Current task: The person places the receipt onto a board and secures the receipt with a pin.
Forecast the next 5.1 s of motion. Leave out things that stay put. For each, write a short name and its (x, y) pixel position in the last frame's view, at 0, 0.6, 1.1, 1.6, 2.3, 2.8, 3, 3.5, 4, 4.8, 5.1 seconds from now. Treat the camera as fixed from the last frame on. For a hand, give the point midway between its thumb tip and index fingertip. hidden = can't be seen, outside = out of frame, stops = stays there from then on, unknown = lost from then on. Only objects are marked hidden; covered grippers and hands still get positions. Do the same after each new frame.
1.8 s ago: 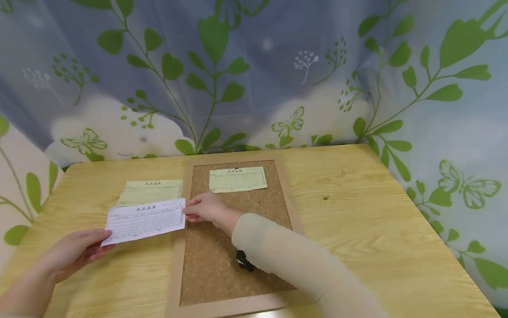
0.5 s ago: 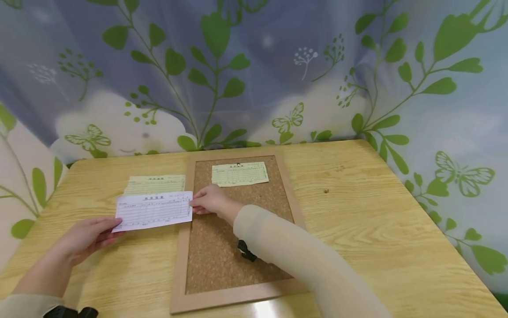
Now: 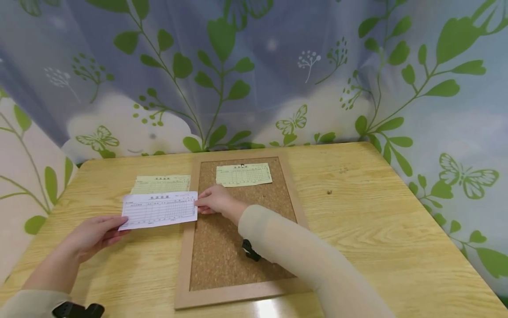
white paper receipt: (159, 209) (168, 208) (178, 206) (189, 205) (206, 204) (216, 201) (220, 200) (227, 199) (234, 198) (241, 198) (243, 200)
left hand: (137, 216) (147, 215) (156, 213) (168, 212) (184, 212) (192, 209) (196, 207) (202, 206) (208, 206) (213, 206) (215, 207)
right hand: (198, 201) (205, 199) (214, 196) (223, 195) (238, 193) (247, 192) (251, 191) (257, 191) (262, 191) (267, 192) (269, 192)

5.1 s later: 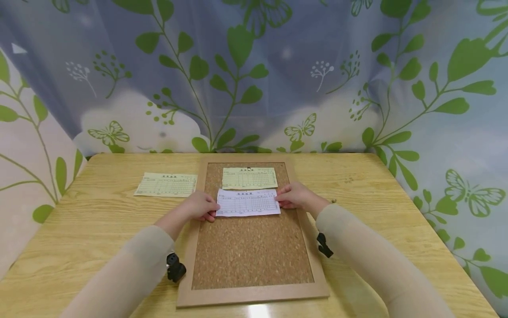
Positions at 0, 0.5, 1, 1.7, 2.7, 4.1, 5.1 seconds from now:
left hand: (220, 208) (221, 209) (221, 209) (243, 210) (244, 211) (244, 214) unknown
right hand: (274, 196) (276, 197) (278, 197) (271, 211) (273, 210) (276, 208) (291, 202)

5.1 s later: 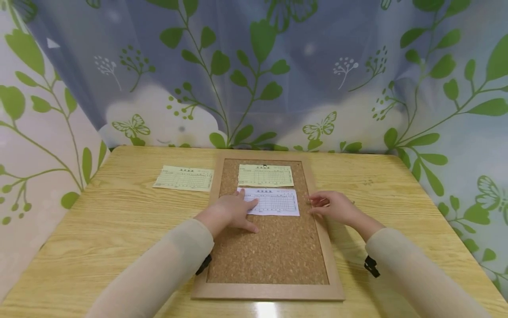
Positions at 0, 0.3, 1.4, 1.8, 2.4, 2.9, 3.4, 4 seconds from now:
right hand: (307, 202) (312, 201) (324, 200) (328, 200) (333, 199) (339, 200) (345, 199) (352, 198)

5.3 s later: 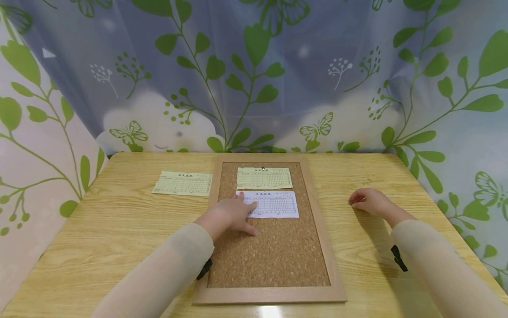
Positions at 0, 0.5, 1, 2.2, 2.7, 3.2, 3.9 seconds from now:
small metal thumbtack: (350, 203) (350, 203) (355, 203) (355, 201) (347, 200) (343, 200) (325, 198)
right hand: (345, 202) (346, 203) (350, 201) (350, 195) (342, 195) (339, 195) (324, 197)

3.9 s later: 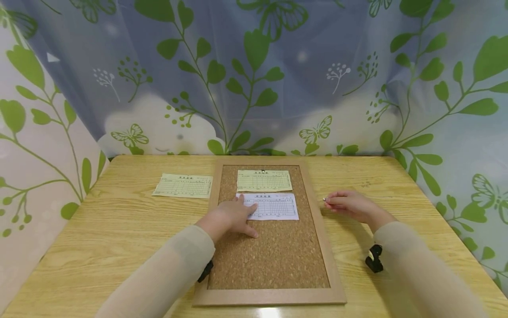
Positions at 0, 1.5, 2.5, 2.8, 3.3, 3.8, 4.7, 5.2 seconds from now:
small metal thumbtack: (325, 200) (315, 197) (285, 190) (280, 191) (276, 193) (271, 195) (267, 193) (265, 194)
right hand: (323, 199) (313, 195) (284, 189) (279, 189) (276, 190) (271, 192) (266, 191) (264, 190)

